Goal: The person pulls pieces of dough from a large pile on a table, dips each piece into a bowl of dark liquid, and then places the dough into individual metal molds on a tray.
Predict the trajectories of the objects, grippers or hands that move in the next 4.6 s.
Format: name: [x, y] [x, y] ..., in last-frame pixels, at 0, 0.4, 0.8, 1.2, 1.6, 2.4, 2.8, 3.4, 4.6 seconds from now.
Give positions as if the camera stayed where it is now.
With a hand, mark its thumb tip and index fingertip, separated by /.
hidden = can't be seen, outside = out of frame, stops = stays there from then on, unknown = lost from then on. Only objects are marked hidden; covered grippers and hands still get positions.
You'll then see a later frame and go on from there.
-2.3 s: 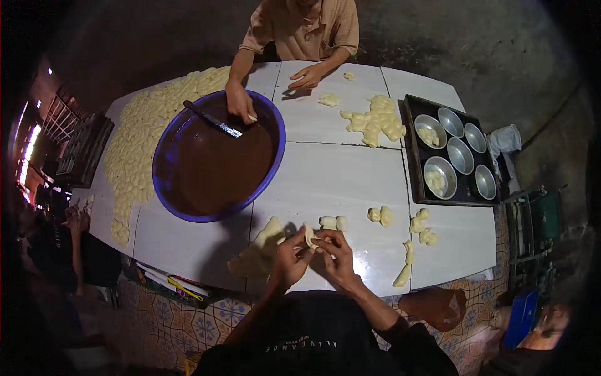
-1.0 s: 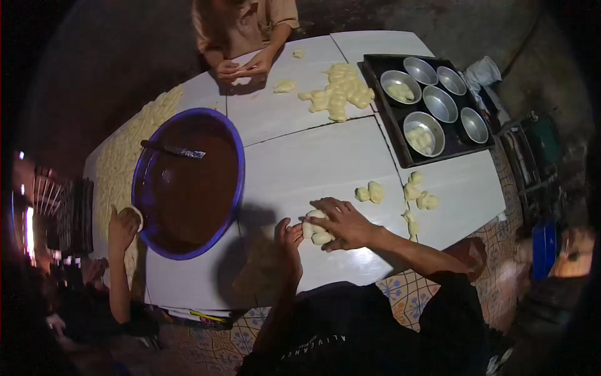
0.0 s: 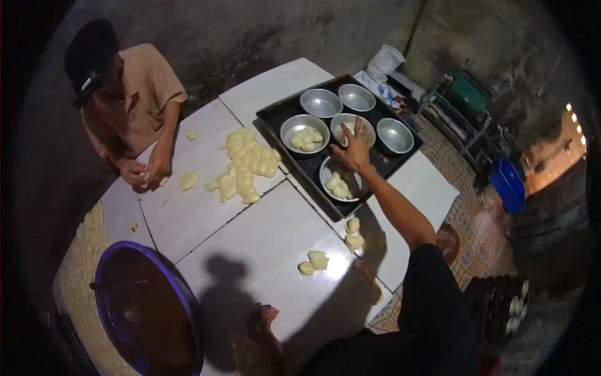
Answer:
dough piece: [306, 269] [306, 269] [283, 313] [271, 344] [283, 353] [196, 331] [257, 331] [291, 338] hidden
dough piece: [318, 260] [318, 260] [318, 260] [318, 260] [318, 260] [318, 260] [318, 260] [318, 260] [279, 334]
left hand: [264, 313]/[268, 309] [249, 320]/[252, 315] [265, 337]/[263, 323] [269, 347]/[267, 337] [266, 351]/[271, 335] [183, 340]/[195, 323] [252, 337]/[252, 325] [285, 333]/[278, 328] [276, 334]/[273, 327]
right hand: [338, 142]/[348, 121] [317, 250]/[305, 239] [284, 320]/[276, 306] [274, 340]/[263, 333] [276, 362]/[255, 348] [260, 326]/[245, 308] [274, 328]/[267, 324] [288, 334]/[277, 322] [276, 330]/[268, 323]

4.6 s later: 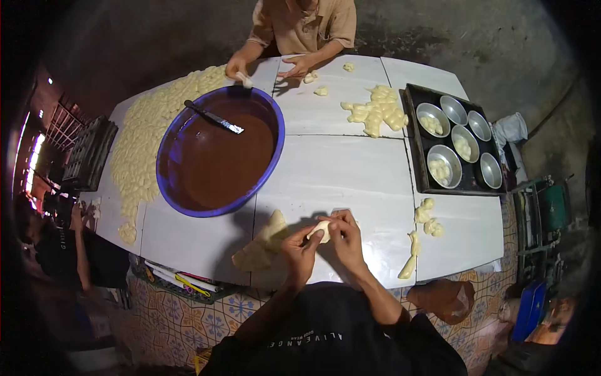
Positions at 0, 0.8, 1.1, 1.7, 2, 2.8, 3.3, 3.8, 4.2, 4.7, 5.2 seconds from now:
dough piece: [321, 231] [250, 176] [301, 207] [325, 230] [326, 242] [347, 223] stops
dough piece: [429, 227] [429, 227] [429, 227] [429, 227] [429, 227] [429, 227] [393, 245] [404, 222] [327, 231] [324, 236] [313, 227]
dough piece: hidden hidden hidden hidden hidden [433, 226] [401, 245] [390, 220] [390, 214] stops
left hand: [318, 231]/[319, 225] [248, 164]/[246, 173] [263, 186]/[284, 183] [323, 229]/[325, 226] [328, 240]/[324, 219] [307, 230]/[308, 225] [343, 247]/[343, 233] [274, 224]/[279, 220] [309, 224]/[315, 205] [310, 232]/[316, 224] [247, 151]/[249, 165]
right hand: [327, 222]/[322, 215] [318, 227]/[324, 195] [315, 210]/[305, 206] [327, 228]/[325, 220] [331, 240]/[331, 222] [403, 223]/[406, 205] [391, 242]/[404, 224] [397, 214]/[400, 207] [328, 234]/[326, 216] [318, 230]/[308, 218] [326, 227]/[320, 190]

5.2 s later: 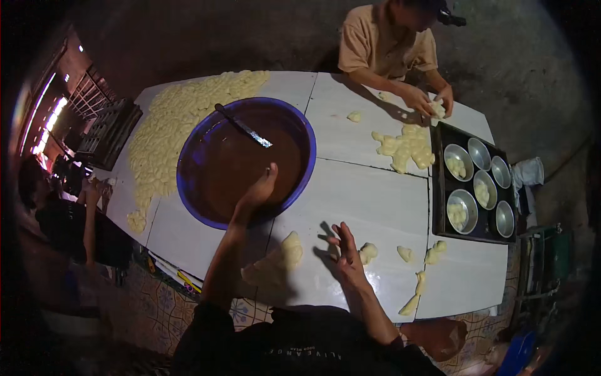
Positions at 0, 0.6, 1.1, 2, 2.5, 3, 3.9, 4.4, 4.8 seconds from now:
dough piece: [333, 256] [323, 243] [331, 268] [372, 241] [378, 242] stops
dough piece: [405, 253] [405, 253] [405, 253] [405, 253] [355, 260] [338, 268] [324, 241] [339, 265] [341, 278]
left hand: [279, 168]/[278, 181] [294, 225]/[311, 232] [337, 264]/[336, 262] [323, 258]/[323, 252] [348, 265]/[351, 250] [311, 250]/[338, 253] [304, 220]/[321, 224] [335, 263]/[335, 261] [336, 279]/[335, 254]
right hand: [346, 260]/[345, 220] [330, 251]/[329, 240] [338, 268]/[338, 259] [385, 252]/[382, 232] [356, 265]/[362, 249] [326, 269]/[324, 245] [336, 247]/[333, 241] [339, 265]/[339, 255] [339, 277]/[334, 256]

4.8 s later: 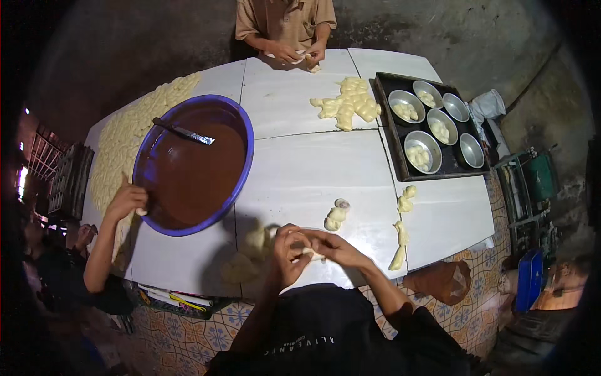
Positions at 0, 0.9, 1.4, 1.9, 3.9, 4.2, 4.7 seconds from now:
dough piece: [312, 252] [320, 217] hidden hidden hidden hidden hidden
dough piece: [405, 204] [379, 211] [309, 241] [220, 180] [324, 205] hidden hidden
dough piece: [409, 192] [409, 192] [409, 192] [409, 192] [409, 192] [409, 192] [364, 203]
left hand: [308, 254]/[298, 229] [321, 230]/[315, 212] [310, 239]/[305, 230] [189, 168]/[220, 165] [307, 218]/[304, 207] [318, 225]/[310, 211] [318, 232]/[320, 221]
right hand: [311, 251]/[300, 231] [383, 207]/[381, 205] [322, 211]/[308, 213] [315, 245]/[308, 190] [325, 209]/[315, 191] [343, 204]/[335, 191] [362, 209]/[368, 196]

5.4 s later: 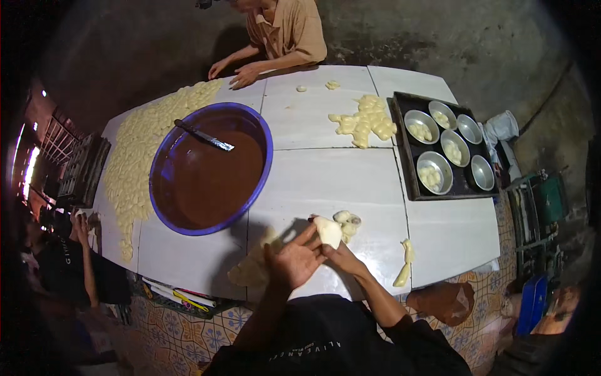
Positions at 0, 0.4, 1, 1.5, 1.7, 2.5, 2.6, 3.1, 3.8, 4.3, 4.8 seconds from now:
dough piece: [328, 231] [243, 195] [300, 231] [320, 252] [325, 255] hidden hidden hidden hidden hidden hidden
cluster of filled dough balls: [347, 225] [347, 225] [347, 225] [347, 225] [347, 225] [345, 229] [350, 229] [367, 239] [480, 171] stops
dough piece: [408, 251] [408, 251] [408, 251] [408, 251] [408, 251] [408, 251] [408, 251] [408, 251] [408, 251] [408, 251] [394, 242]
left hand: [266, 237]/[314, 220] [238, 175]/[251, 200] [296, 227]/[296, 225] [318, 247]/[317, 244] [324, 255]/[321, 246] [339, 214]/[333, 203] [339, 215]/[330, 204] [331, 201]/[347, 193] [346, 248]/[349, 240] [348, 244]/[350, 236] [353, 261]/[356, 251]
right hand: [321, 248]/[313, 216] [306, 245]/[313, 211] [311, 241]/[308, 232] [324, 248]/[320, 239] [330, 252]/[328, 238] [358, 242]/[367, 222] [348, 241]/[360, 215] [367, 230]/[365, 213] [473, 171]/[483, 166] [431, 222]/[430, 211] [387, 243]/[390, 233]

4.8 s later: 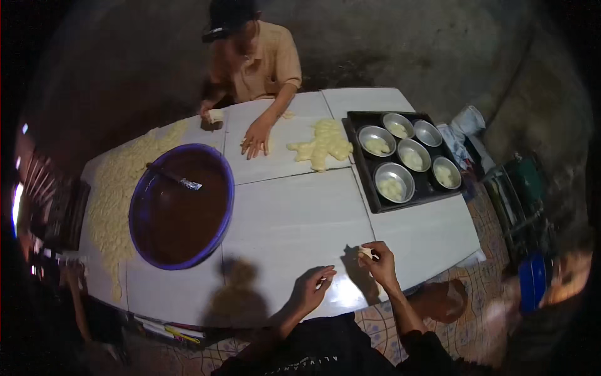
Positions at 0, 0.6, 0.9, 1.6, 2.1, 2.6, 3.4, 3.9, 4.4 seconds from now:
dough piece: [365, 253] [264, 271] [278, 270] [232, 237] [283, 262] [295, 274] [316, 257] stops
dough piece: [379, 284] [379, 284] [379, 284] [379, 284] [379, 284] [379, 284] [383, 274] [295, 269] [286, 258]
left hand: [329, 276]/[330, 267] [266, 268]/[266, 265] [247, 268]/[270, 257] [213, 224]/[235, 222] [284, 264]/[281, 252] [296, 273]/[294, 269] [281, 270]/[283, 267] [289, 271]/[289, 263] [230, 260]/[279, 246]
right hand: [358, 255]/[361, 245] [267, 257]/[262, 251] [267, 278]/[259, 250] [275, 250]/[268, 241] [292, 265]/[288, 254] [300, 266]/[300, 256] [373, 284]/[375, 273] [293, 266]/[293, 256] [281, 277]/[274, 241]

